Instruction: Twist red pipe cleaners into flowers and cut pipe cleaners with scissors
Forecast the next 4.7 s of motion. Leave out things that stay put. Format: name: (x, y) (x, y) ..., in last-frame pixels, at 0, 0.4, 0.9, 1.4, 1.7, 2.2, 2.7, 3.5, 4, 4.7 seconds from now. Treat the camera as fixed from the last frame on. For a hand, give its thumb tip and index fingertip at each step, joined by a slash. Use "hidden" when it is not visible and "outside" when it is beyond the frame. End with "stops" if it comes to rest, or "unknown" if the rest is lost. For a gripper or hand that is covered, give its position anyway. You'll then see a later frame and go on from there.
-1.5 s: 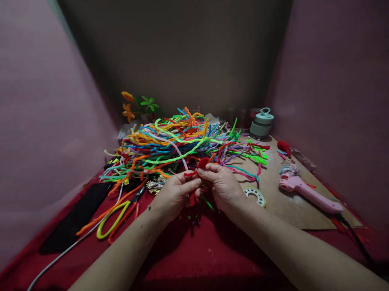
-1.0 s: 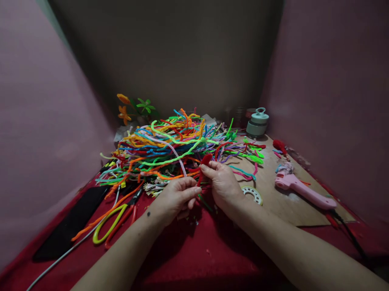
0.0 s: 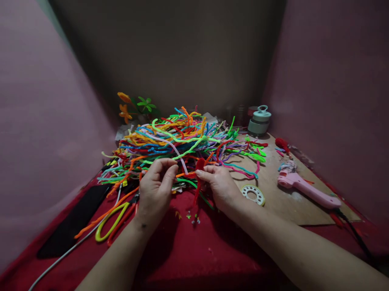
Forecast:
red pipe cleaner petal: (200, 170) (195, 171) (194, 175) (190, 177) (191, 177) (192, 178) (192, 174) (192, 174) (191, 173) (199, 171)
left hand: (177, 167)/(176, 165) (199, 178)/(197, 172) (197, 177)/(196, 179) (195, 173)/(192, 183) (192, 172)/(188, 177) (194, 174)/(191, 182) (197, 180)/(196, 182) (196, 176)/(192, 183) (195, 183)/(194, 179) (192, 183)/(194, 179)
right hand: (195, 172)/(201, 178) (193, 172)/(195, 177) (195, 167)/(200, 172) (192, 172)/(194, 177) (189, 175)/(191, 179) (189, 179)/(192, 185) (190, 174)/(194, 180) (196, 170)/(195, 179) (192, 172)/(193, 175) (195, 178)/(197, 182)

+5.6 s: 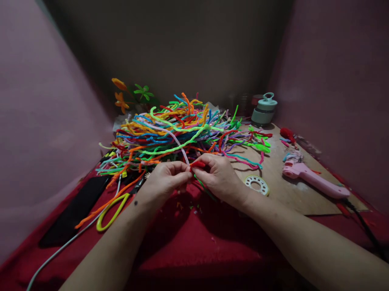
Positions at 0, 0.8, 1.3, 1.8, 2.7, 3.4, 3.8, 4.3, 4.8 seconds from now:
red pipe cleaner petal: (196, 165) (194, 165) (194, 168) (204, 160) (202, 161) (197, 161) (197, 162) (203, 158) (206, 159)
left hand: (195, 175)/(193, 178) (182, 168)/(192, 176) (187, 175)/(194, 188) (192, 177)/(193, 174) (195, 174)/(195, 182) (198, 172)/(193, 180) (198, 170)/(195, 179) (199, 170)/(198, 177) (197, 170)/(197, 172)
right hand: (196, 169)/(192, 174) (195, 169)/(192, 169) (194, 172)/(191, 173) (200, 167)/(209, 171) (198, 169)/(196, 172) (195, 161)/(196, 168) (197, 158)/(192, 161) (205, 148)/(201, 151) (206, 146)/(203, 153)

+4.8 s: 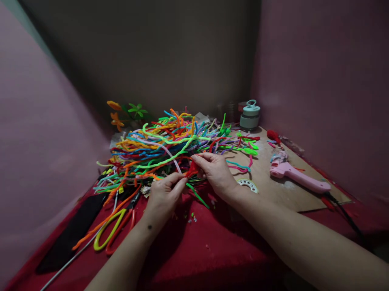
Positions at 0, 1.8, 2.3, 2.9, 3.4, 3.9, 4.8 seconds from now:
red pipe cleaner petal: (192, 169) (255, 141) stops
left hand: (188, 180)/(190, 181) (161, 156)/(166, 154) (181, 173)/(188, 169) (178, 161)/(180, 162) (162, 160)/(168, 159) (171, 151)/(176, 141) (175, 144)/(174, 133)

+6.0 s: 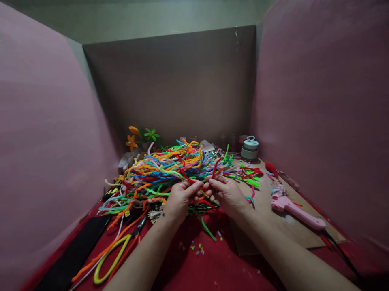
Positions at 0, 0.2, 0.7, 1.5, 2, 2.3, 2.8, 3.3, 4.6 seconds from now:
red pipe cleaner: (204, 184) (204, 190) (200, 189) (197, 190) stops
right hand: (209, 180)/(207, 179) (207, 185)/(204, 183) (202, 194)/(199, 199) (201, 192)/(199, 203) (199, 194)/(200, 204) (203, 191)/(200, 193) (202, 194)/(203, 191) (198, 195)/(200, 202) (200, 195)/(203, 198)

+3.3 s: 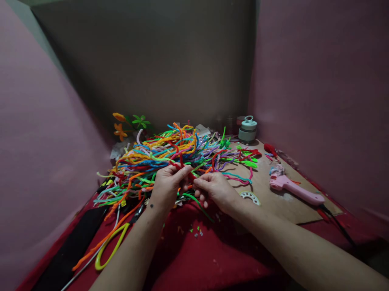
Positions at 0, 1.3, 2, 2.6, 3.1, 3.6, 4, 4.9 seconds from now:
red pipe cleaner: (188, 175) (189, 174) (191, 176) (192, 175) (192, 174) (194, 173) (194, 181) (194, 178)
left hand: (193, 168)/(190, 175) (195, 170)/(192, 176) (198, 173)/(194, 180) (198, 173)/(195, 180) (197, 173)/(193, 178) (197, 177)/(198, 176) (193, 186)/(194, 191) (192, 177)/(191, 174)
right hand: (192, 181)/(195, 188) (194, 181)/(198, 184) (194, 184)/(196, 188) (198, 185)/(197, 187) (196, 183)/(199, 186) (199, 182)/(203, 185) (197, 190)/(199, 191) (198, 180)/(196, 184)

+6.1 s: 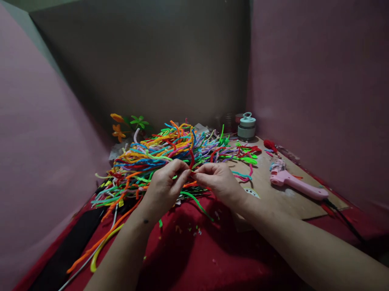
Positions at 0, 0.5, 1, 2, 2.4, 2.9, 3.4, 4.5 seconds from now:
red pipe cleaner: (192, 168) (193, 169) (190, 176) (191, 180) (192, 179) (194, 176) (193, 177) (192, 179)
right hand: (193, 175)/(195, 181) (193, 178)/(191, 183) (194, 175)/(191, 178) (191, 186)/(195, 191) (193, 184)/(195, 190) (191, 183)/(191, 186) (192, 183)/(191, 189) (193, 185)/(195, 194)

